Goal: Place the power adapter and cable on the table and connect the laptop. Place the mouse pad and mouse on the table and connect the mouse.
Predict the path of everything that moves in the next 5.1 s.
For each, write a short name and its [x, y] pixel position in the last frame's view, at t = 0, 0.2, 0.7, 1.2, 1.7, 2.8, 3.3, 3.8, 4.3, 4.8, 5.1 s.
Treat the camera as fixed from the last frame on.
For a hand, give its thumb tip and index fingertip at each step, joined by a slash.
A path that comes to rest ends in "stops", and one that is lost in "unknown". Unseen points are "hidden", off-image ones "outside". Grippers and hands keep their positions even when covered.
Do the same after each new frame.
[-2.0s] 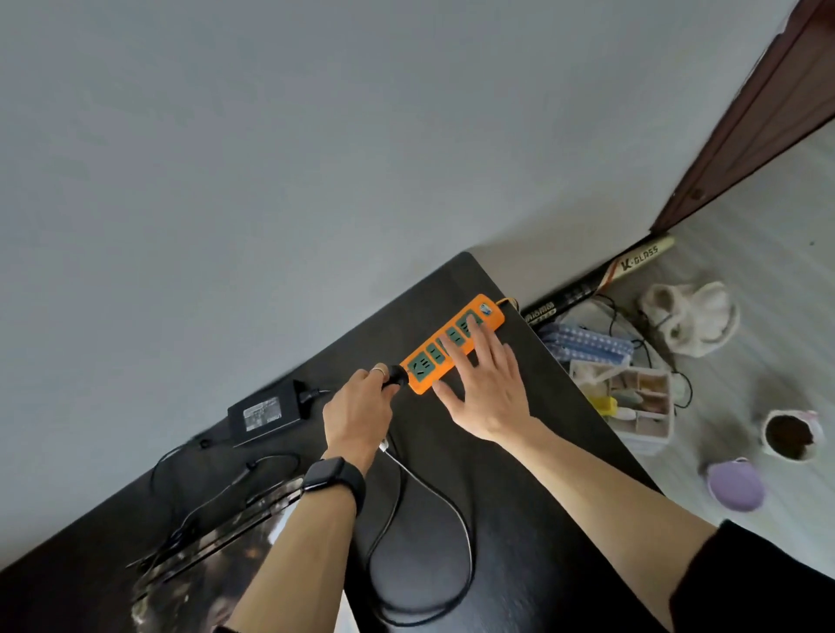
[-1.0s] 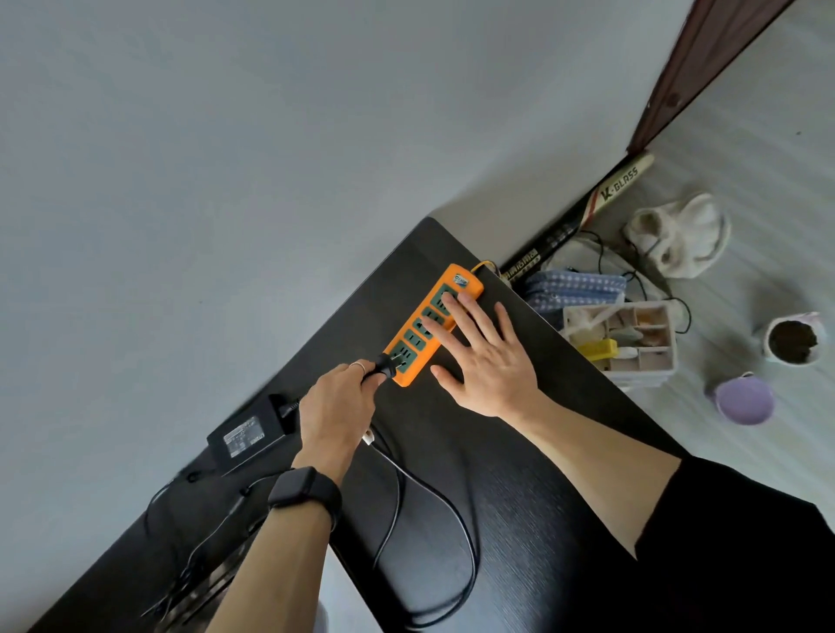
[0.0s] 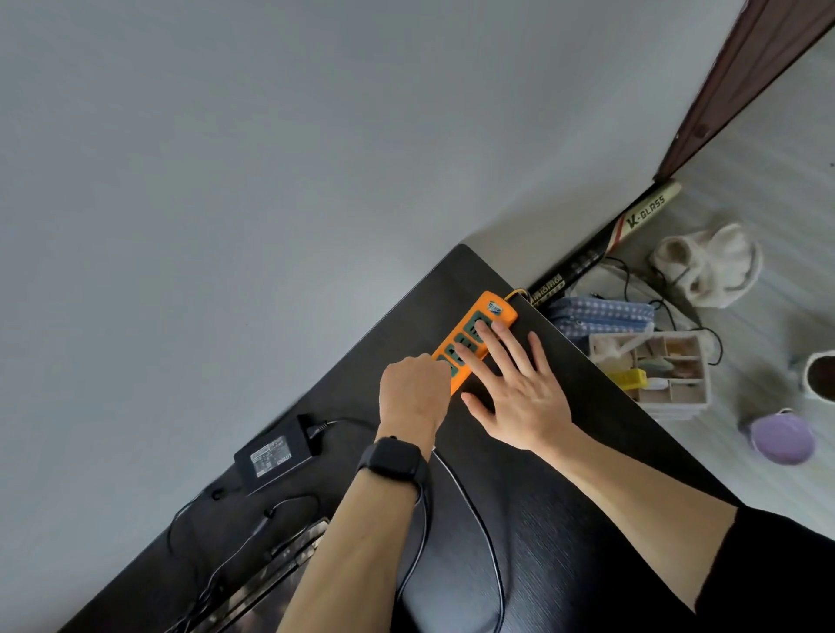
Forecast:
left hand: [433, 378]/[431, 374] [440, 376]/[436, 376] [435, 376]/[430, 368] [423, 630]/[365, 586] outside outside outside outside outside outside outside
right hand: [468, 392]/[467, 339] [469, 391]/[468, 339] [470, 391]/[468, 340] [526, 451]/[524, 408] outside outside outside outside outside outside outside

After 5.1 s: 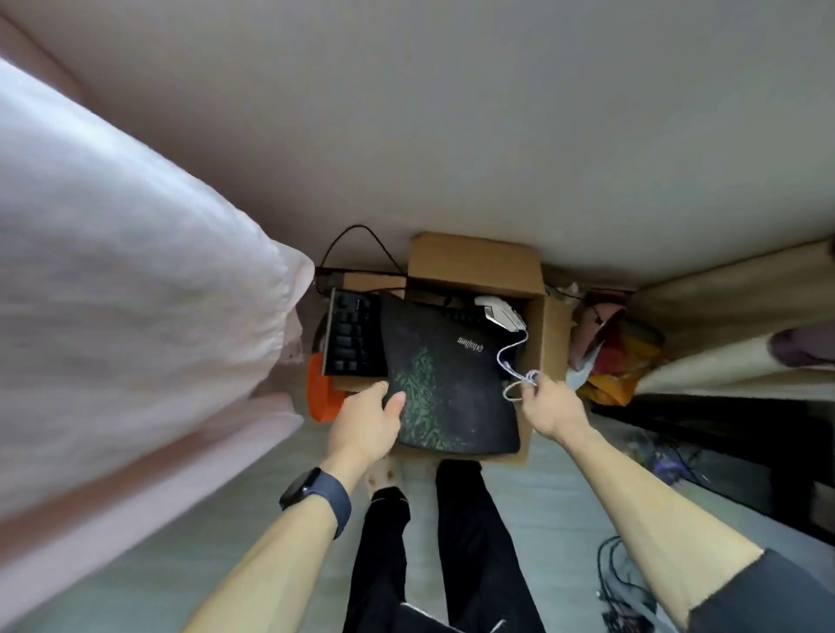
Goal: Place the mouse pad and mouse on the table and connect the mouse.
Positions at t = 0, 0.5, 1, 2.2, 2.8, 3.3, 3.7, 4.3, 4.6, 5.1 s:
black and green mouse pad: [447, 378] [492, 358] outside outside outside outside outside outside outside outside
white wired mouse: [501, 313] [634, 466] hidden outside outside outside outside outside outside outside
left hand: [400, 389]/[381, 378] [623, 454]/[585, 387] unknown
right hand: [528, 380]/[532, 391] outside unknown

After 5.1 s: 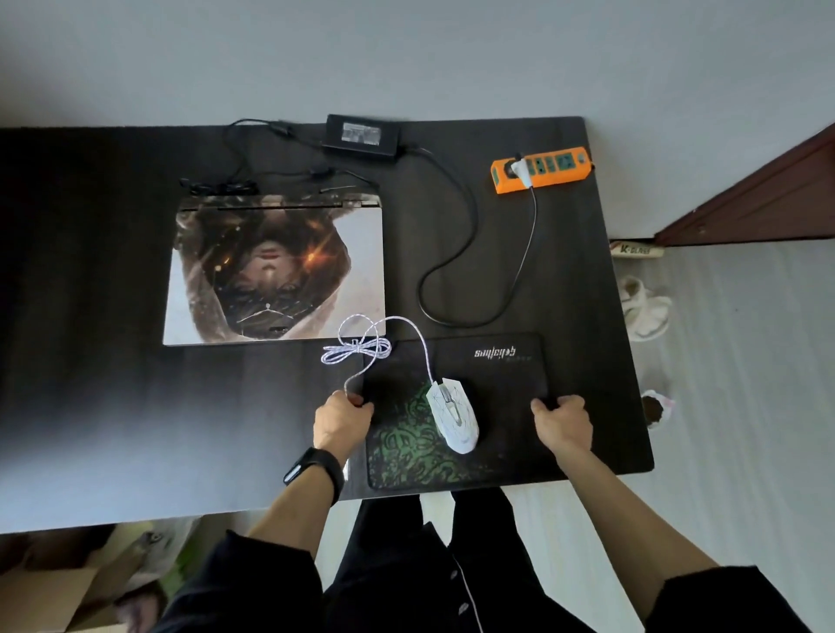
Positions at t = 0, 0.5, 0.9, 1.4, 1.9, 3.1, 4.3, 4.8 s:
black and green mouse pad: [459, 411] [493, 406] stops
white wired mouse: [453, 415] [453, 415] [453, 415] [473, 407] [507, 407] [515, 416] [515, 416] [505, 414]
left hand: [370, 404]/[361, 404] [408, 397]/[401, 399] [412, 400]/[403, 408] [410, 400]/[400, 402] [407, 400]/[397, 405] [374, 323]/[369, 329] [394, 375]/[396, 387] [405, 364]/[406, 374]
right hand: [535, 402]/[558, 402] [581, 396]/[585, 399] [584, 400]/[591, 402] [482, 435]/[509, 391] [495, 424]/[537, 425] [525, 353]/[528, 364] [508, 369]/[518, 333] [502, 439]/[522, 381]

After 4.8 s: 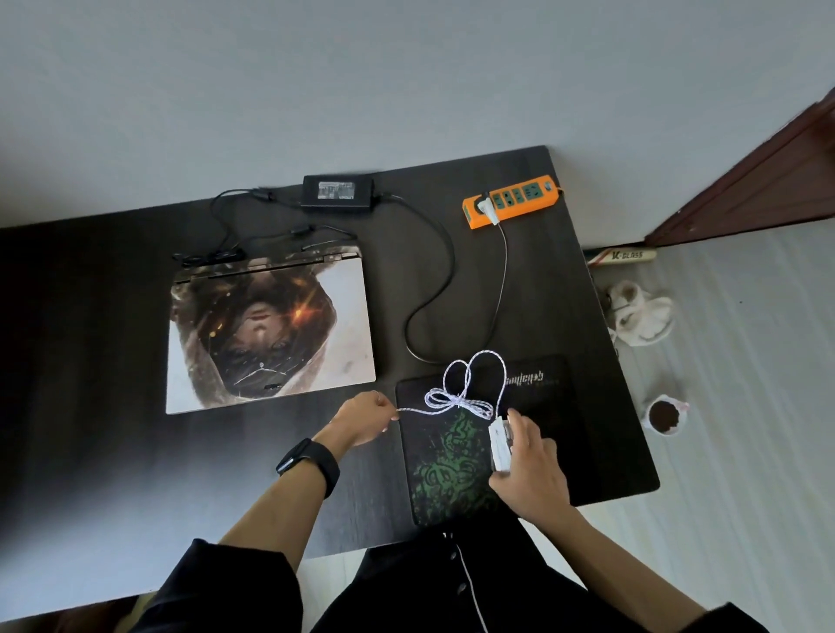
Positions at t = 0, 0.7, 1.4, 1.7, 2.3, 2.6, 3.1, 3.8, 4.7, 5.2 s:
left hand: [393, 410]/[396, 420] [394, 421]/[410, 420] [381, 357]/[379, 355] [410, 364]/[406, 351] [411, 374]/[411, 361] [379, 356]/[386, 362] [379, 333]/[344, 316] [376, 323]/[351, 289] [374, 326]/[349, 285] [373, 334]/[352, 288]
right hand: [498, 475]/[512, 413] [452, 443]/[473, 437] [410, 368]/[410, 372] [416, 373]/[413, 377] [422, 374]/[422, 379] [420, 367]/[415, 372] [420, 333]/[415, 338] [400, 311]/[397, 311] [389, 314]/[383, 316] [385, 314]/[382, 322]

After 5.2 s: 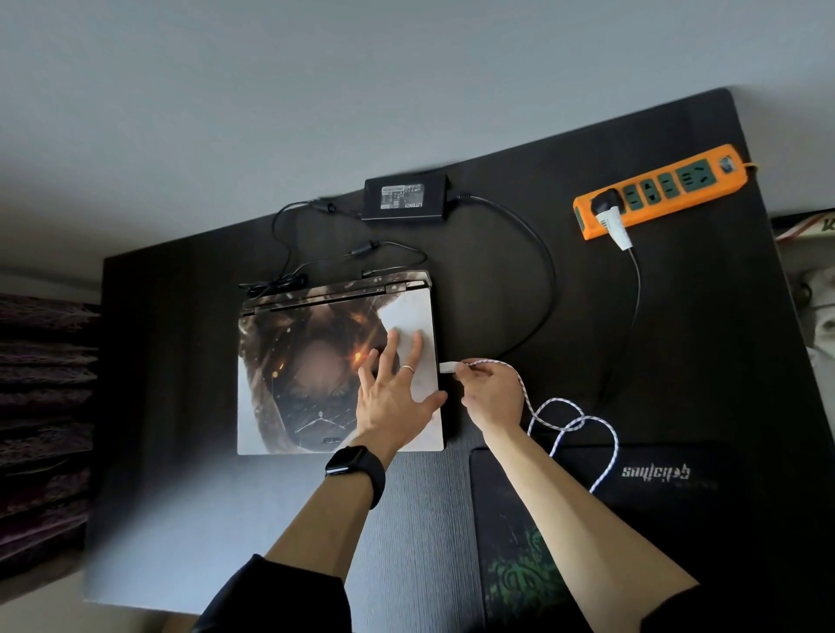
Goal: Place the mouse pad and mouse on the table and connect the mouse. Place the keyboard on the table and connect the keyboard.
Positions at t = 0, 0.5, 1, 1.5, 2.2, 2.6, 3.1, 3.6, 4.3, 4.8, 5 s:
left hand: [442, 391]/[417, 332] [442, 409]/[420, 356] [457, 547]/[459, 486] [397, 602]/[392, 547] outside outside outside outside outside outside outside
right hand: [458, 363]/[453, 379] [506, 497]/[491, 448] [533, 584]/[514, 540] [464, 625]/[452, 583] outside outside outside outside outside outside outside

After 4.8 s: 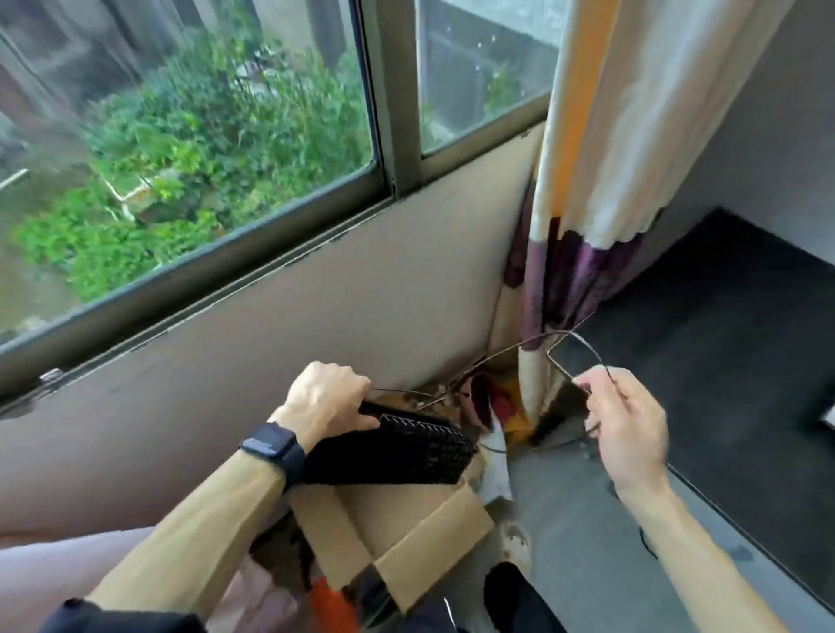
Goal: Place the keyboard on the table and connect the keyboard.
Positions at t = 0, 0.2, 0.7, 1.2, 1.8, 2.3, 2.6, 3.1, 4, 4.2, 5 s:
black wired keyboard: [385, 446] [440, 407] [707, 425] [744, 551] [751, 574] [749, 574] [745, 566] [758, 580] [723, 549] stops
left hand: [380, 416]/[355, 394] [465, 383]/[430, 356] outside/[818, 373] outside/[810, 487] [821, 465]/[795, 448] [788, 458]/[720, 420] [771, 450]/[720, 419] [802, 474]/[752, 443] outside outside outside
right hand: [593, 374]/[576, 390] outside/[816, 365] outside outside outside outside outside outside outside outside [797, 336]/[775, 335]

